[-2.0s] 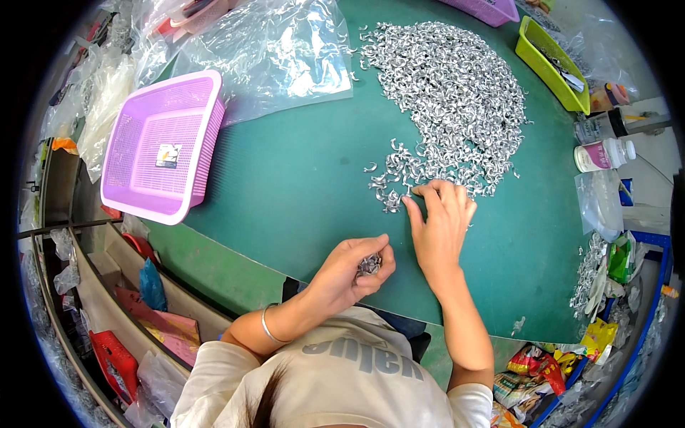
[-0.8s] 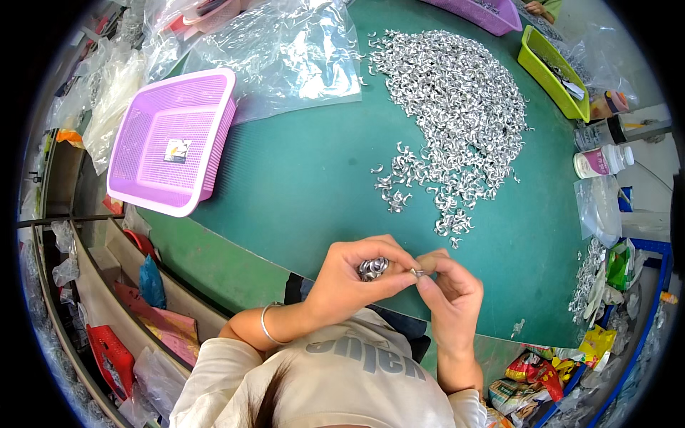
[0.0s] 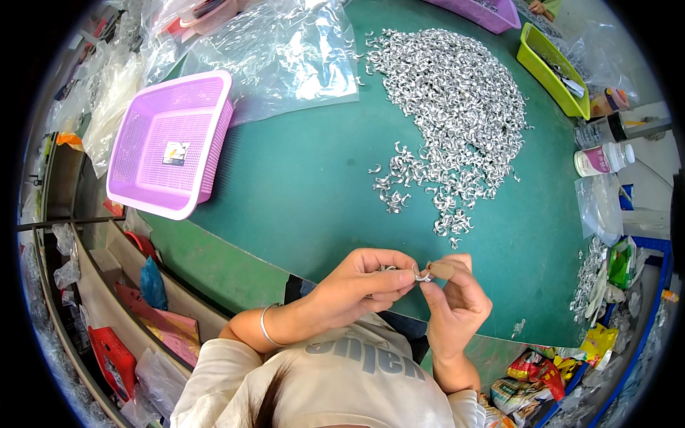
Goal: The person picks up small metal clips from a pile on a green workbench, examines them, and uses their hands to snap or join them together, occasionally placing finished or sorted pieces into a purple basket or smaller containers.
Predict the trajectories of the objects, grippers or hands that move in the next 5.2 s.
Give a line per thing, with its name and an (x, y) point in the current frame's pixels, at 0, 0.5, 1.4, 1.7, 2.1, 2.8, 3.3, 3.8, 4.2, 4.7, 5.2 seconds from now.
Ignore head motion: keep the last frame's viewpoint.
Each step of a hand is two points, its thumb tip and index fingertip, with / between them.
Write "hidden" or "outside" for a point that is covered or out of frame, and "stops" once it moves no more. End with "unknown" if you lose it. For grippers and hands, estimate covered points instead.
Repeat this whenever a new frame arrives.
handful of silver metal clips: (385, 270) (384, 269) (389, 259) (395, 270) (391, 275) (383, 260) (388, 246) (411, 252) (425, 256) (427, 264) (420, 260)
silver metal clip: hidden hidden (463, 247) (438, 269) (438, 276) (532, 288) (568, 319) hidden hidden hidden hidden
small cluster of silver clip pieces: hidden hidden hidden hidden hidden hidden (575, 251) (575, 251) (575, 251) (573, 251) (569, 236)
left hand: (407, 272)/(419, 278) (392, 243)/(402, 256) (418, 260)/(424, 249) (426, 280)/(433, 262) (424, 280)/(434, 268) (411, 261)/(413, 255) (413, 243)/(413, 242) (432, 248)/(433, 246) (443, 255)/(444, 254) (445, 264)/(447, 261) (436, 261)/(437, 250)
right hand: (412, 285)/(429, 270) (445, 240)/(464, 211) (465, 251)/(470, 243) (444, 274)/(449, 263) (435, 285)/(445, 270) (534, 293)/(537, 288) (568, 322)/(569, 321) (581, 320)/(584, 317) (577, 297)/(584, 293) (573, 255)/(573, 254) (569, 238)/(570, 236)

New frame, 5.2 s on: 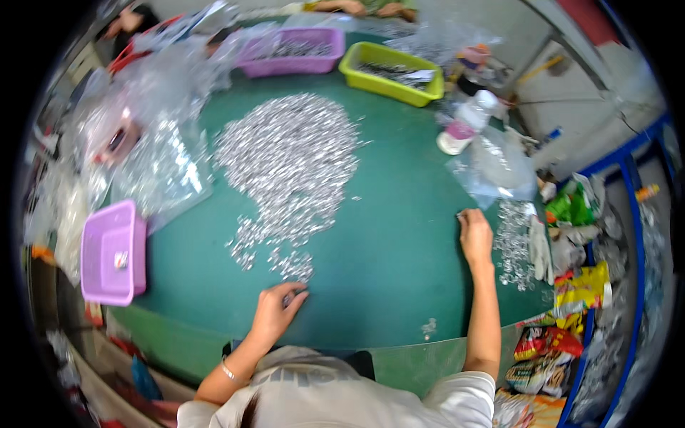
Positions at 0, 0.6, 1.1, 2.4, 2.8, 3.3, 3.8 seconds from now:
handful of silver metal clips: (288, 300) (278, 294) (268, 289) (259, 323) (260, 325) (259, 322) (253, 324)
silver metal clip: hidden hidden (313, 278) (290, 323) (290, 326) (289, 326) hidden
left hand: (303, 296)/(302, 287) (294, 283)/(292, 279) (297, 288)/(297, 273) (282, 325)/(290, 320) (282, 327)/(292, 323) (276, 323)/(280, 328) (254, 309)/(252, 322)
right hand: (463, 216)/(464, 215) (399, 206)/(402, 195) (318, 274)/(320, 257) (293, 328)/(302, 313) (292, 331)/(300, 315) (298, 329)/(303, 311) (313, 279)/(310, 269)

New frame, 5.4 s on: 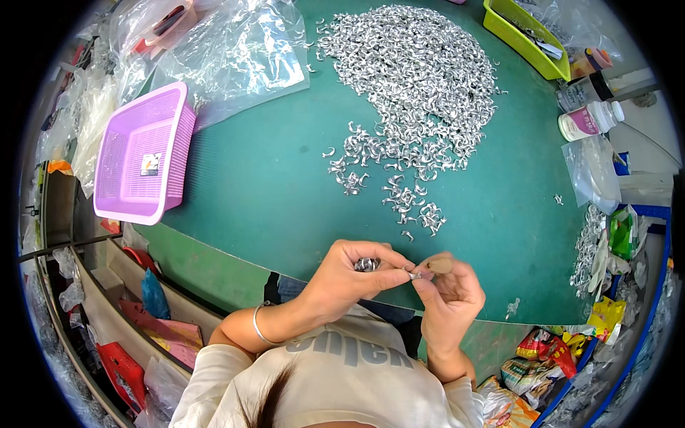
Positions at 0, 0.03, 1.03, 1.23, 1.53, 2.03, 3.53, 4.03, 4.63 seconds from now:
handful of silver metal clips: (366, 264) (366, 265) (367, 253) (364, 258) (364, 264) (364, 274) (367, 280) (368, 292) (370, 300)
silver metal clip: (414, 275) (414, 275) (398, 252) (405, 261) (408, 265) (412, 277) (413, 281) (412, 288) (412, 295)
left hand: (403, 271)/(410, 269) (403, 272)/(410, 269) (393, 259)/(394, 259) (397, 264)/(397, 260) (397, 270)/(400, 265) (401, 281)/(405, 274) (408, 302)/(414, 290) (394, 303)/(416, 302) (387, 309)/(413, 308)
right hand: (410, 280)/(430, 265) (410, 279)/(430, 265) (439, 235)/(448, 214) (433, 231)/(439, 216) (437, 232)/(442, 221) (406, 286)/(421, 266) (408, 288)/(398, 280) (407, 293)/(399, 293) (402, 295)/(397, 301)

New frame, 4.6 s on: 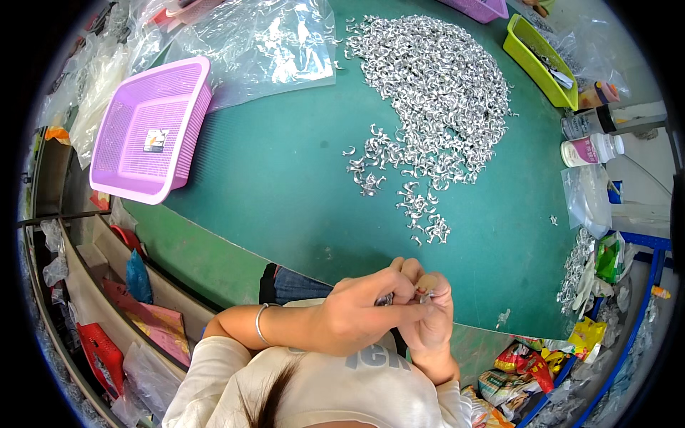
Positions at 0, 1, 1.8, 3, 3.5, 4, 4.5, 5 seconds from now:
handful of silver metal clips: (384, 300) (356, 295) (345, 300) (156, 204) (116, 142) hidden hidden hidden
silver metal clip: (426, 297) (420, 283) (409, 289) (167, 166) (157, 135) (150, 108) hidden hidden
left hand: (399, 310)/(428, 309) (407, 294)/(416, 276) (398, 297)/(401, 283) (174, 173)/(171, 166) (128, 124)/(132, 122) (352, 237)/(363, 253) (134, 131)/(131, 129) (162, 113)/(157, 112)
right hand: (417, 297)/(412, 302) (417, 285)/(415, 273) (402, 290)/(405, 282) (402, 264)/(396, 256) (399, 263)/(398, 255) (431, 217)/(438, 197) (435, 200)/(436, 187) (450, 210)/(447, 202)

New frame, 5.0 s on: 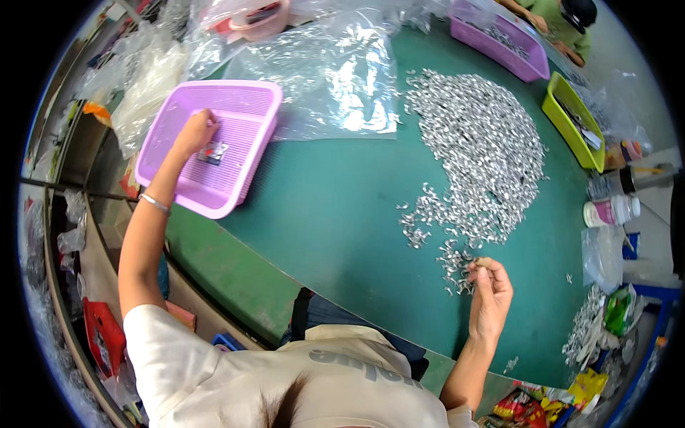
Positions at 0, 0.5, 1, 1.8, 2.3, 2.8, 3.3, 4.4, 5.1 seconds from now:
handful of silver metal clips: hidden hidden hidden (354, 283) (388, 298) (415, 308) hidden (420, 299) (420, 314)
silver metal clip: hidden hidden hidden (394, 277) (447, 323) (534, 363) (551, 362) (551, 362) hidden
silver metal clip: hidden hidden hidden hidden hidden hidden hidden (473, 291) (456, 325)
left hand: (217, 125)/(212, 122) (211, 122)/(207, 120) (208, 121)/(205, 122) (378, 284)/(381, 266) (433, 328)/(445, 315) (429, 309)/(441, 302) (433, 296)/(441, 288) (439, 299)/(447, 288) (450, 329)/(454, 321)
right hand: (480, 269)/(479, 262) (487, 278)/(482, 277) (486, 281)/(480, 281) (432, 306)/(433, 285) (436, 327)/(451, 313) (532, 363)/(538, 362) (539, 341)/(546, 338) (475, 296)/(479, 288) (453, 331)/(467, 311)

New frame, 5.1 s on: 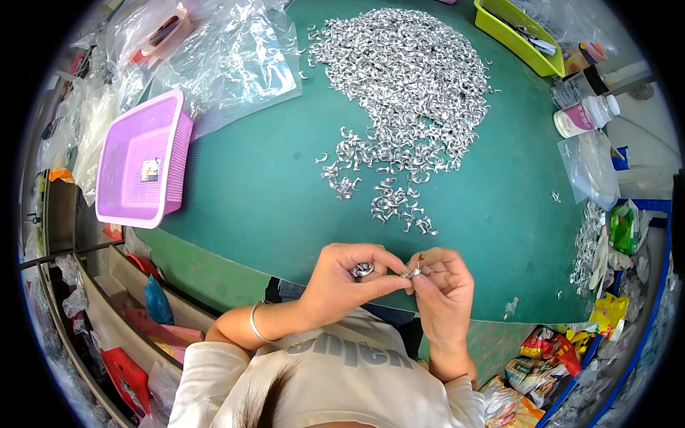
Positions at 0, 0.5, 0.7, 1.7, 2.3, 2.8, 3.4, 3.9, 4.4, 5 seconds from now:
handful of silver metal clips: (362, 270) (360, 278) (361, 278) (357, 262) (367, 265) (376, 268) (373, 274) (367, 278) (370, 278) (364, 284)
silver metal clip: (412, 274) (414, 283) (414, 284) (552, 290) hidden hidden hidden hidden hidden hidden
silver metal clip: hidden hidden hidden hidden (431, 230) (421, 277) (415, 285) (415, 288) stops
left hand: (403, 280)/(407, 270) (402, 290)/(405, 282) (403, 290)/(406, 283) (390, 266)/(396, 257) (382, 243)/(395, 247) (408, 274)/(416, 265) (403, 280)/(413, 278) (403, 289)/(410, 282) stops
right hand: (412, 282)/(423, 255) (412, 288)/(427, 260) (413, 292)/(425, 264) (552, 294)/(558, 294) (436, 235)/(444, 228) (416, 281)/(440, 257) (414, 290)/(439, 274) (418, 292)/(435, 286) (416, 300)/(416, 297) (417, 301)/(422, 300)

